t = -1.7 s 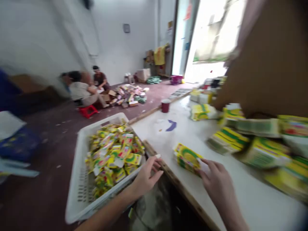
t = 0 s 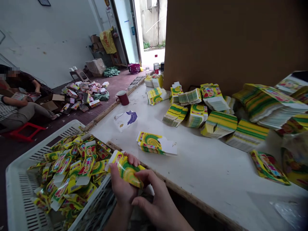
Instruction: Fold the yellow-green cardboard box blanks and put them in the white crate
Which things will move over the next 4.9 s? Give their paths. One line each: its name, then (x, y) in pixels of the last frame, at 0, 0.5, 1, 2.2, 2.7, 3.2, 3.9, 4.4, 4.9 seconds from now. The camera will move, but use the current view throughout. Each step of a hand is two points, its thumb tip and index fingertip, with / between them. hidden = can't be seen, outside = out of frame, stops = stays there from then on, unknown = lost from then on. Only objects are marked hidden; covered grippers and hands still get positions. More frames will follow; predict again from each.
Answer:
yellow-green cardboard box blank: (126, 169) (144, 169) (148, 181) (143, 179) (87, 157) hidden hidden hidden hidden
yellow-green cardboard box blank: (156, 142) (156, 142) (156, 142) (156, 142) (150, 142) (146, 145) (133, 170) (146, 179) (143, 180)
left hand: (110, 164)/(128, 157) (129, 164)/(131, 156) (154, 188)/(145, 163) (145, 189)/(141, 163) (106, 157)/(83, 156) (125, 168)/(118, 153) (129, 164)/(135, 162) (156, 189)/(147, 164) (151, 179)/(151, 165)
right hand: (134, 197)/(137, 177) (156, 166)/(151, 167) (156, 172)/(159, 149) (153, 186)/(144, 179) (156, 152)/(157, 142) (153, 154)/(155, 141) (150, 169)/(146, 169) (152, 176)/(162, 149) (148, 183)/(142, 163)

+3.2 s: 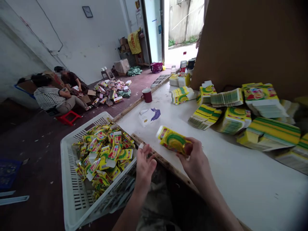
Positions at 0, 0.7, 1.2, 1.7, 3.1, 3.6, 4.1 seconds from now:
yellow-green cardboard box blank: (175, 141) (165, 161) (179, 172) (173, 172) hidden hidden hidden
yellow-green cardboard box blank: hidden (182, 141) (182, 141) (182, 141) (177, 141) (177, 148) (176, 162)
left hand: (153, 158)/(145, 145) (156, 156)/(160, 156) (182, 186)/(172, 161) (176, 176)/(177, 163) (145, 152)/(148, 148) unknown
right hand: (179, 152)/(182, 139) (178, 165)/(173, 164) (181, 171)/(193, 148) (174, 178)/(169, 158) (181, 147)/(185, 140) unknown

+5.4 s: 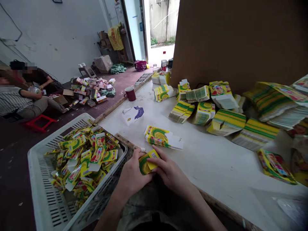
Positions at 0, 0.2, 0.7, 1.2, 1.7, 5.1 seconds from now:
yellow-green cardboard box blank: (149, 162) (151, 162) (149, 162) (149, 164) (96, 133) hidden
left hand: (152, 171)/(144, 151) (152, 171)/(146, 150) (150, 172)/(145, 150) (150, 173)/(145, 150) (106, 142)/(82, 143) unknown
right hand: (156, 167)/(148, 161) (156, 171)/(149, 163) (157, 170)/(149, 166) (155, 173)/(146, 161) (164, 144)/(163, 135) unknown

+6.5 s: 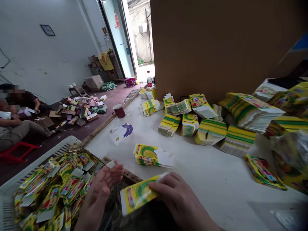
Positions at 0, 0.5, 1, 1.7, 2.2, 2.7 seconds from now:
yellow-green cardboard box blank: (142, 193) (151, 194) (154, 200) (144, 192) (67, 183) hidden
left hand: (112, 185)/(116, 164) (155, 205)/(140, 177) (155, 206)/(151, 183) (148, 206)/(143, 189) (79, 188)/(86, 179) (114, 176)/(117, 173)
right hand: (154, 191)/(145, 187) (157, 185)/(150, 171) (155, 189)/(144, 174) (154, 199)/(145, 192) (153, 173)/(148, 159) (155, 160)/(153, 152)

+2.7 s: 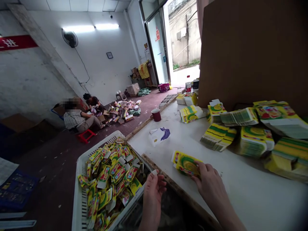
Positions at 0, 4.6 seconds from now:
yellow-green cardboard box blank: (189, 164) (141, 173)
left hand: (157, 173)/(157, 172) (141, 169)/(144, 164)
right hand: (197, 173)/(195, 163) (193, 181)/(193, 166)

